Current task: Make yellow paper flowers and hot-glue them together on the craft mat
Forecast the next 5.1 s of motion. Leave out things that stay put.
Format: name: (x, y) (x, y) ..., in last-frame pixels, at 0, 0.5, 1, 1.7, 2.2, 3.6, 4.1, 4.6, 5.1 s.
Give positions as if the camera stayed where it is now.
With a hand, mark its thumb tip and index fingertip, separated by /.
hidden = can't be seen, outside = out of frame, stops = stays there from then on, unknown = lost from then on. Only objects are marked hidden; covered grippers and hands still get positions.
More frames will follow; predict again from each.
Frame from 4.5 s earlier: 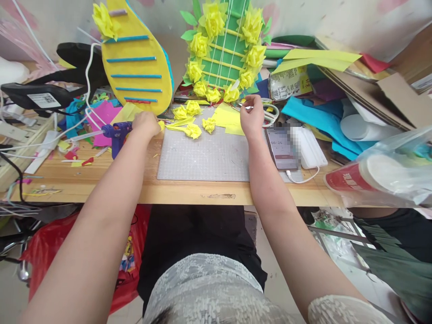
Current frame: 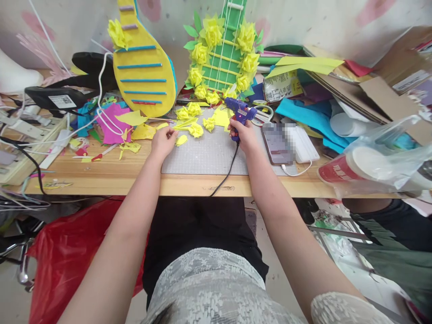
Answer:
blue hot glue gun: (240, 112) (234, 115) (233, 116) (227, 120) (217, 128) (217, 128) (238, 114) stops
yellow paper petal: (180, 128) (179, 129) (180, 127) (184, 124) (188, 129) (189, 130) (186, 128) (187, 129) hidden
left hand: (178, 133)/(176, 136) (180, 139)/(176, 136) (176, 131)/(174, 131) (183, 127)/(180, 122) (187, 133)/(180, 128) (193, 133)/(183, 128) (185, 122)/(177, 125) (188, 130)/(185, 128) (192, 132)/(188, 120)
right hand: (229, 119)/(233, 120) (223, 120)/(224, 120) (223, 121)/(225, 121) (218, 124)/(221, 133) (210, 135)/(216, 140) (210, 134)/(216, 139) (234, 112)/(231, 125) stops

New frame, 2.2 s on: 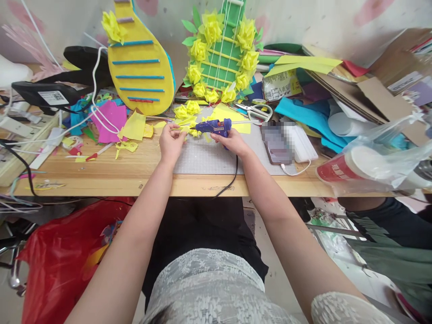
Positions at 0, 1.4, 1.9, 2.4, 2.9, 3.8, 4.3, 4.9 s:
blue hot glue gun: (217, 128) (217, 127) (238, 113) stops
left hand: (186, 132)/(178, 128) (191, 133)/(181, 127) (184, 122)/(176, 125) (187, 129)/(184, 128) (191, 131)/(187, 119) (190, 133)/(185, 122) (195, 133)/(189, 122) (193, 129)/(189, 125)
right hand: (209, 135)/(216, 140) (210, 134)/(216, 139) (234, 111)/(230, 125) stops

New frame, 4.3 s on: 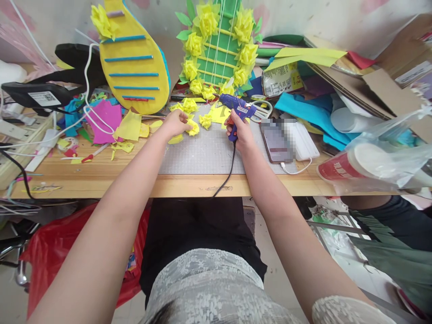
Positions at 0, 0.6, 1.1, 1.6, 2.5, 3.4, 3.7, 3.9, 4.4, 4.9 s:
blue hot glue gun: (236, 108) (237, 108) (237, 108) (236, 109) (216, 114) (216, 114) (227, 110) (230, 109) stops
yellow paper flower: (192, 128) (192, 130) (193, 130) (196, 131) (199, 130) (199, 132) (199, 130) (200, 129) (201, 136) (196, 128)
left hand: (192, 131)/(186, 120) (190, 128)/(186, 123) (195, 134)/(190, 123) (191, 127)/(187, 122) (195, 129)/(188, 128) (194, 130)/(188, 124) (192, 122)/(187, 119) (199, 128)/(194, 123) (202, 136)/(200, 131) (195, 131)/(189, 126)
right hand: (231, 107)/(229, 121) (232, 106)/(230, 121) (230, 106)/(229, 121) (229, 108)/(228, 120) (204, 127)/(210, 121) (207, 127)/(212, 123) (214, 121)/(218, 119) (215, 121)/(220, 120) stops

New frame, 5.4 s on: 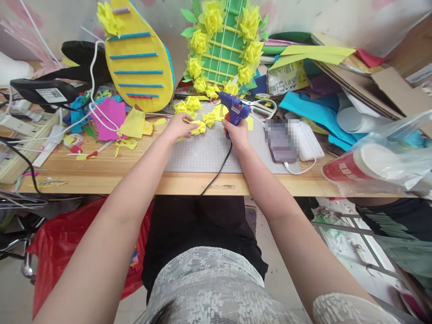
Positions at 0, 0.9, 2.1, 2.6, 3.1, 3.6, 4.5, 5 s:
blue hot glue gun: (235, 107) (237, 109) (217, 121) (217, 121) (218, 120) (218, 120) (234, 108) (235, 109)
yellow paper petal: hidden (179, 135) (187, 123) (187, 123) (189, 123) (188, 122) (191, 113) (195, 116)
left hand: (199, 127)/(193, 123) (178, 142)/(173, 138) (186, 125)/(185, 125) (187, 125)/(186, 126) (190, 127)/(189, 128) (186, 123)/(186, 124) (188, 112)/(187, 111) (194, 117)/(196, 112)
right hand: (222, 119)/(226, 119) (224, 121)/(230, 118) (209, 129)/(217, 134) (210, 127)/(217, 133) (210, 127)/(217, 132) (210, 127)/(217, 132) (226, 110)/(229, 123) (226, 109)/(230, 123)

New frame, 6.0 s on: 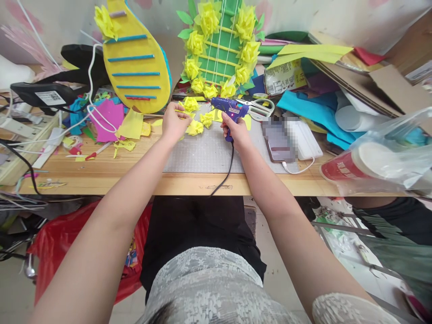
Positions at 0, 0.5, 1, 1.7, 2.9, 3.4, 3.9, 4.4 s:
yellow paper petal: hidden hidden hidden hidden hidden hidden (181, 125) (175, 133)
left hand: (190, 121)/(184, 111) (192, 123)/(188, 113) (190, 122)/(185, 112) (194, 130)/(193, 119) (193, 109)/(189, 117) (194, 126)/(191, 118) (174, 125)/(172, 123) (169, 135)/(166, 133)

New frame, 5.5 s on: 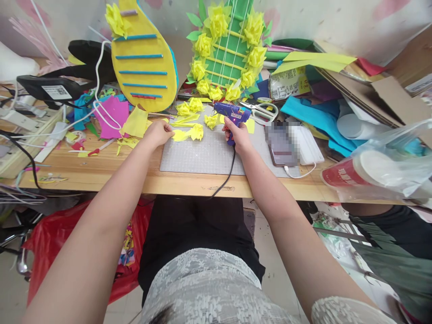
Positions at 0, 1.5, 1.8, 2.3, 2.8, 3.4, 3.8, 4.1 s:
blue hot glue gun: (232, 113) (231, 113) (222, 120) (220, 123) (220, 122) (241, 110) stops
yellow paper petal: (180, 133) (176, 119) (190, 121) (193, 124) (194, 123) (188, 116) (190, 125) (189, 123)
left hand: (173, 135)/(170, 134) (174, 121)/(176, 121) (190, 123)/(188, 125) (190, 121)/(190, 125) (193, 123)/(192, 127) (184, 118)/(184, 115) (185, 122)/(187, 120) (185, 116)/(189, 118)
right hand: (223, 115)/(226, 125) (222, 118)/(224, 128) (214, 127)/(220, 134) (213, 129)/(218, 135) (213, 128)/(219, 134) (235, 106)/(232, 122) stops

